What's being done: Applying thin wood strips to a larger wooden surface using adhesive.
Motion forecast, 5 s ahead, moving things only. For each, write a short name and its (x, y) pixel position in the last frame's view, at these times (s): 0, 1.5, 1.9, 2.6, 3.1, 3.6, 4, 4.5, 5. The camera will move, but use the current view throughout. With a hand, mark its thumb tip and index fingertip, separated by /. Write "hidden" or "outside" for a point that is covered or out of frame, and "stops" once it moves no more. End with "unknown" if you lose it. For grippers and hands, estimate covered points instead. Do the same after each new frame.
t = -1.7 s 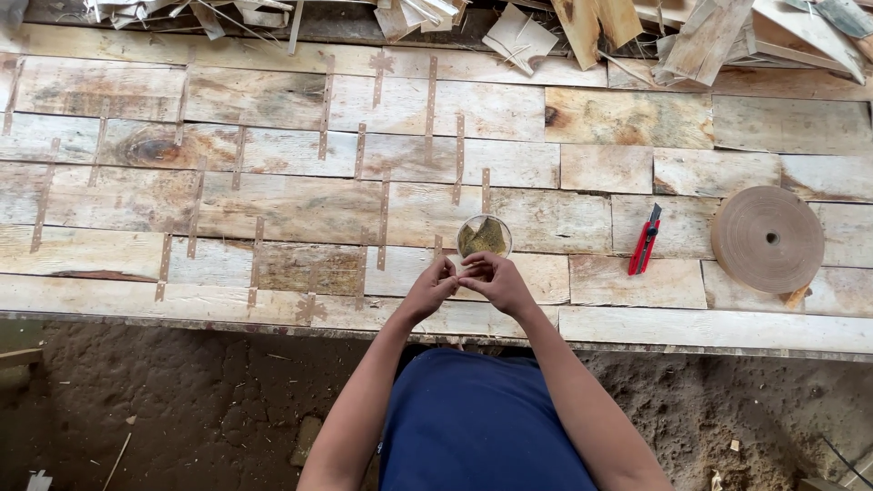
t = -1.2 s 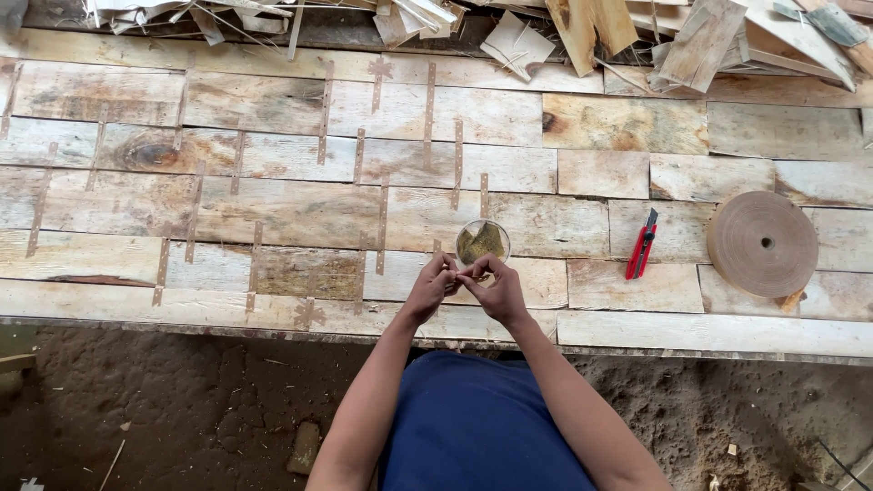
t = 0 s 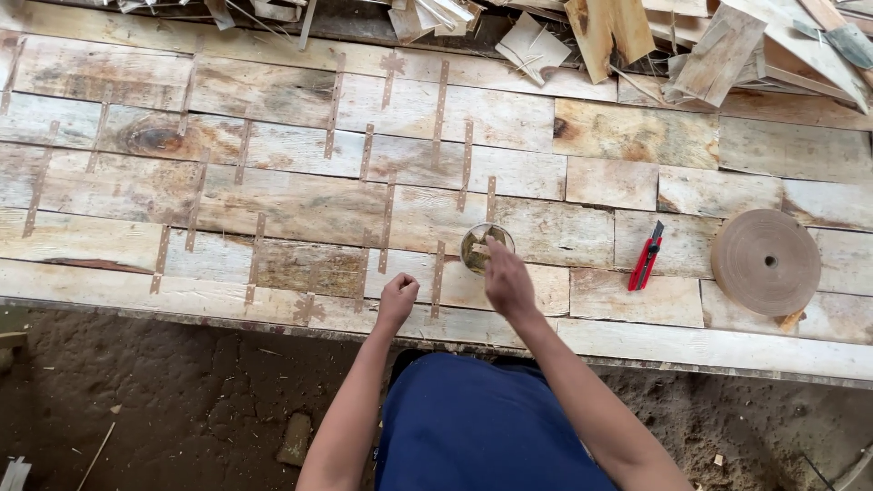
short brown paper tape strip: (480, 250) (480, 250) (479, 246) (486, 252) (486, 253) (536, 287) (564, 323) (586, 333) (588, 333)
left hand: (417, 287)/(420, 288) (417, 291)/(420, 292) (420, 293)/(422, 294) (412, 296)/(415, 298) (421, 298)/(428, 303) (482, 326)/(484, 323) (532, 362)/(532, 348) (555, 344)/(551, 344) (553, 309)/(553, 294)
right hand: (487, 260)/(486, 240) (491, 267)/(493, 242) (480, 268)/(474, 242) (498, 259)/(506, 254) (498, 259)/(499, 259) (551, 290)/(550, 294) (581, 322)/(577, 326) (603, 338)/(598, 340) (604, 336)/(600, 340)

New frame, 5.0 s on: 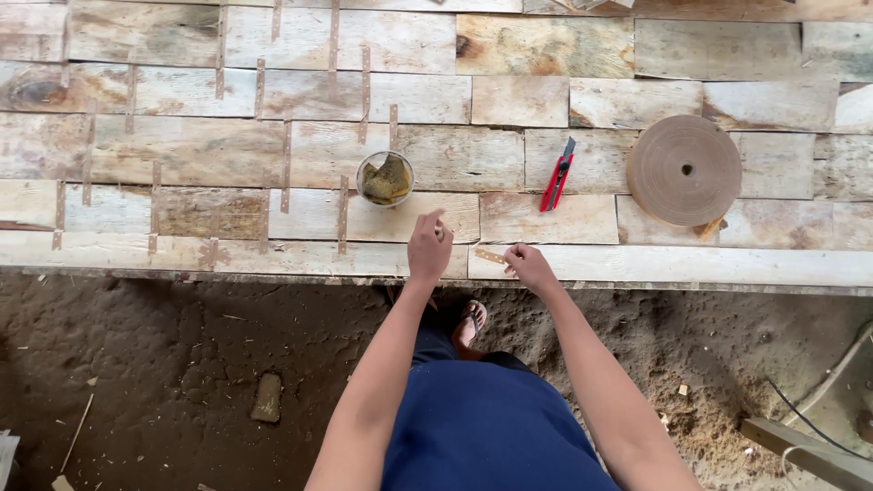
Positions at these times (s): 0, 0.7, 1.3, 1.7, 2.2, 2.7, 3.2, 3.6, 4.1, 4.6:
short brown paper tape strip: (490, 255) (464, 266) stops
left hand: (444, 230)/(446, 215) (444, 299)/(456, 272) (445, 300)/(458, 269) (444, 300)/(457, 270) (453, 303)/(461, 270) (456, 294)/(465, 265) stops
right hand: (504, 256)/(503, 261) (477, 259)/(481, 263) (477, 260)/(482, 262) (470, 266)/(482, 261) (474, 263)/(487, 258) (491, 269)/(477, 253) (488, 293)/(468, 262) (484, 259)/(473, 241) (476, 250)/(467, 235) (515, 221)/(518, 212)

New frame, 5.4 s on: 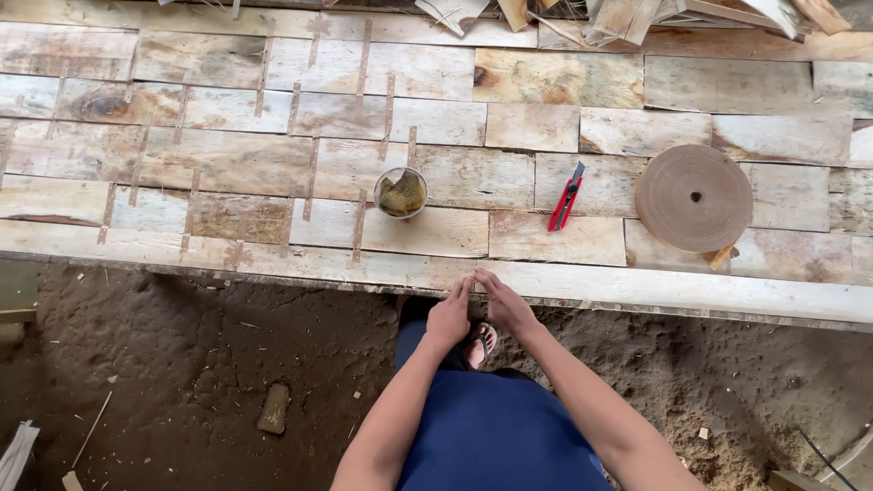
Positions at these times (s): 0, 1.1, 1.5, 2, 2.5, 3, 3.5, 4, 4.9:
left hand: (461, 320)/(468, 282) (458, 316)/(471, 282) (457, 321)/(467, 287) (459, 311)/(474, 279) (461, 311)/(464, 297) (456, 285)/(458, 280) (458, 300)/(459, 290) (455, 308)/(465, 282) (447, 307)/(468, 283)
right hand: (497, 296)/(470, 276) (495, 291)/(476, 271) (494, 291)/(477, 270) (493, 290)/(477, 269) (499, 281)/(491, 261) (488, 283)/(490, 282) (474, 281)/(490, 279) stops

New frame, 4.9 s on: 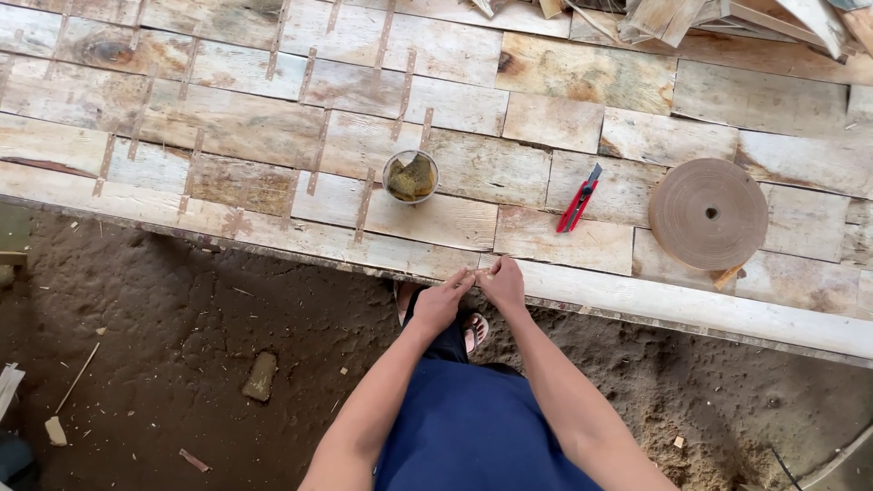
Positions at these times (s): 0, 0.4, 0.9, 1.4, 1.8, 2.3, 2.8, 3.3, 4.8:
short brown paper tape strip: hidden hidden hidden hidden hidden hidden (439, 267) (440, 236) (431, 222)
left hand: (448, 300)/(472, 278) (450, 309)/(471, 281) (445, 307)/(465, 276) (450, 307)/(468, 276) (454, 307)/(469, 276) (449, 288)/(446, 285) (439, 263)/(440, 256) (441, 230)/(448, 238) (412, 228)/(413, 237)
right hand: (475, 274)/(493, 274) (473, 274)/(493, 273) (478, 270)/(494, 273) (478, 273)/(495, 274) (485, 267)/(495, 272) (493, 272)/(493, 272) (458, 256)/(456, 251) (444, 234)/(452, 219) (443, 216)/(459, 210)

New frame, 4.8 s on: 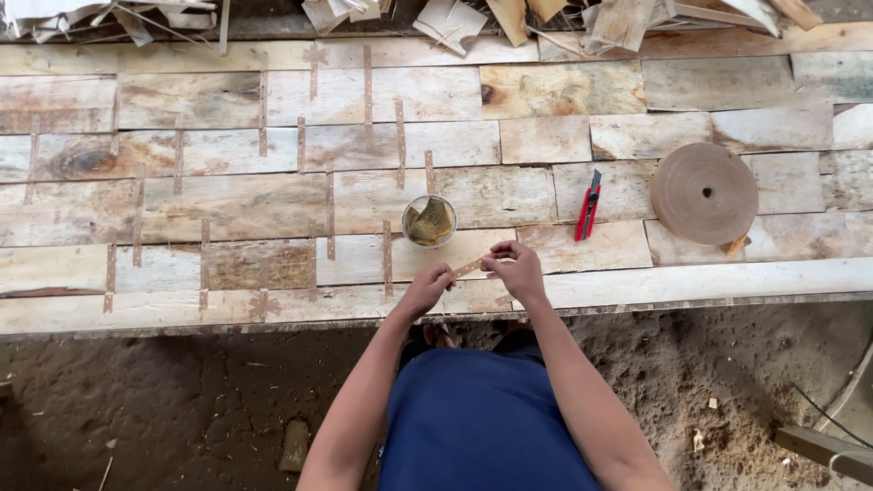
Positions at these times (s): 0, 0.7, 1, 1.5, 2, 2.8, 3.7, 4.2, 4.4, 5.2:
short brown paper tape strip: (468, 267) (448, 272) (447, 272) (445, 269) (440, 260) (451, 227) (427, 224) stops
left hand: (450, 277)/(453, 286) (446, 274)/(447, 267) (447, 274)/(447, 268) (446, 276)/(444, 270) (440, 263)/(435, 259) (453, 237)/(448, 234) (419, 228)/(414, 223) (425, 245)/(431, 220) (427, 253)/(428, 223) (421, 257)/(432, 221)
right hand: (481, 260)/(492, 250) (450, 275)/(450, 260) (450, 276)/(450, 260) (446, 275)/(446, 259) (439, 269)/(452, 257) (459, 212)/(467, 205) (440, 219)/(454, 208) (439, 219)/(446, 212) (441, 219)/(446, 213) (440, 225)/(438, 230)

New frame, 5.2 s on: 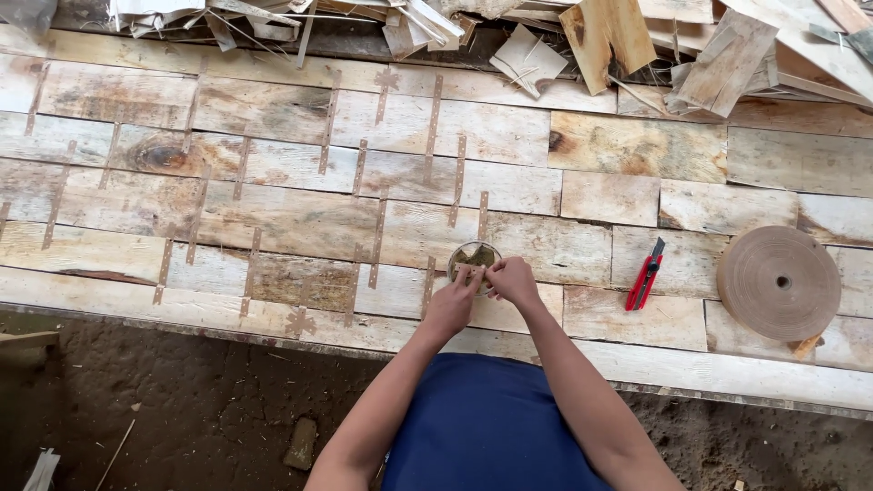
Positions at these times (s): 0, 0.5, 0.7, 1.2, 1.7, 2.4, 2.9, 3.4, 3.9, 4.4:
short brown paper tape strip: (479, 269) (478, 270) (475, 268) (472, 267) (475, 272) (482, 273) (480, 275) (479, 275) (520, 317) (561, 359)
left hand: (464, 305)/(480, 270) (463, 304)/(479, 273) (463, 305)/(479, 272) (463, 300)/(481, 270) (461, 296)/(479, 271) (464, 294)/(474, 269) (461, 299)/(478, 271) (460, 298)/(476, 272) (466, 306)/(481, 268) (507, 373)/(520, 353)
right hand: (489, 276)/(485, 279) (482, 273)/(485, 284) (483, 272)/(483, 282) (484, 273)/(484, 283) (482, 277)/(482, 284) (495, 268)/(491, 282) (484, 278)/(492, 286) (483, 280)/(484, 288) (534, 277)/(528, 289) (558, 341)/(553, 351)

